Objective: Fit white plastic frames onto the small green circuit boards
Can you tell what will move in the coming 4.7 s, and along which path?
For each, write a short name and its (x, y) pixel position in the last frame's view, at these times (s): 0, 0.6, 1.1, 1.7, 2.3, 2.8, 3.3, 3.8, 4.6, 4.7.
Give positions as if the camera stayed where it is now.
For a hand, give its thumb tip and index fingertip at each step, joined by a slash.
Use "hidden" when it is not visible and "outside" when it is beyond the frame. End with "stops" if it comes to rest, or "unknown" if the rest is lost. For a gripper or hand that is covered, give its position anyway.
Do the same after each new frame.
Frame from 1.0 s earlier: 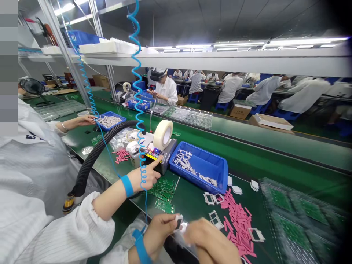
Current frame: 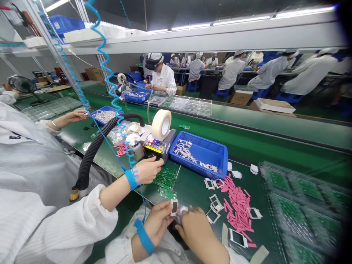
white plastic frame with dark screen: (174, 207) (175, 206) (176, 206) (176, 201) (188, 211) hidden hidden hidden (137, 187) (134, 182)
right hand: (178, 224)/(181, 219) (178, 221)/(182, 219) (178, 221)/(181, 219) (183, 222)/(187, 222) (195, 224)/(195, 225) (190, 227)/(189, 221) (189, 227)/(186, 218) (183, 201)/(181, 202) (156, 155)/(157, 159) (153, 157)/(155, 162)

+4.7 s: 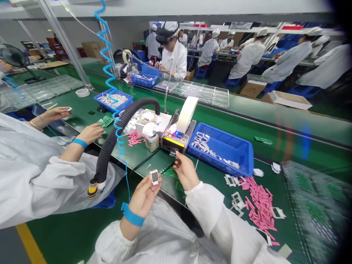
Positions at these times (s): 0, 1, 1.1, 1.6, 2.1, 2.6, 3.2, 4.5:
white plastic frame with dark screen: (155, 177) (202, 194) (201, 193) (198, 191) (171, 179) (159, 178) (162, 174) (191, 184)
left hand: (153, 175)/(155, 173) (200, 191)/(201, 183) (200, 191)/(201, 183) (197, 190)/(197, 181) (167, 179)/(173, 174) (156, 179)/(160, 173) (161, 174)/(163, 170) (187, 182)/(189, 178)
right hand: (175, 152)/(177, 156) (210, 192)/(209, 198) (209, 191)/(209, 197) (203, 188)/(205, 194) (211, 208)/(212, 215) (177, 151)/(176, 155) (177, 178)/(179, 185) (194, 187)/(197, 175)

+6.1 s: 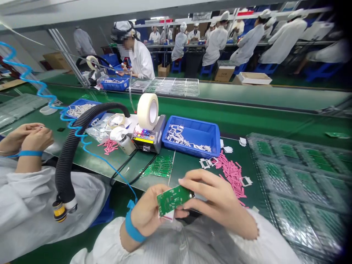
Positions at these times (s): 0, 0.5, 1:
white plastic frame with dark screen: (168, 214) (156, 208) hidden
small green circuit board: (174, 199) (164, 213) (163, 211)
left hand: (164, 189)/(176, 198) (158, 191)/(173, 210) (159, 192)/(173, 216)
right hand: (185, 206)/(177, 186) (176, 208)/(164, 198) (175, 208)/(163, 200)

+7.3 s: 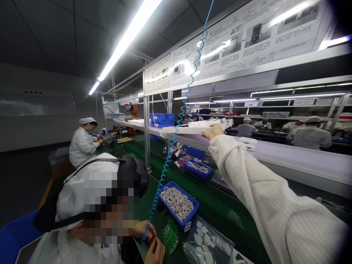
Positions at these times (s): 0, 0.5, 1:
white foam tray of screens: hidden (199, 128) (241, 136)

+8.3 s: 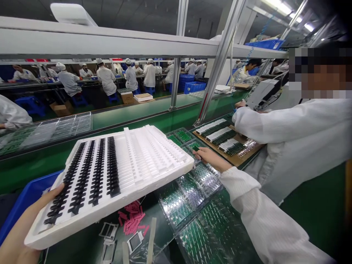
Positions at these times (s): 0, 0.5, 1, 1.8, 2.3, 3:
white plastic frame with dark screen: hidden (193, 164) (202, 153) (189, 151) (151, 170) outside
small green circuit board: hidden hidden (207, 151) (201, 154) (161, 169) outside
white foam tray of screens: hidden hidden hidden (149, 168) (141, 175) (65, 230)
right hand: (192, 152)/(194, 156) (189, 168)/(189, 161) (199, 157)/(202, 152) (189, 155)/(194, 151) (151, 172)/(155, 166) outside

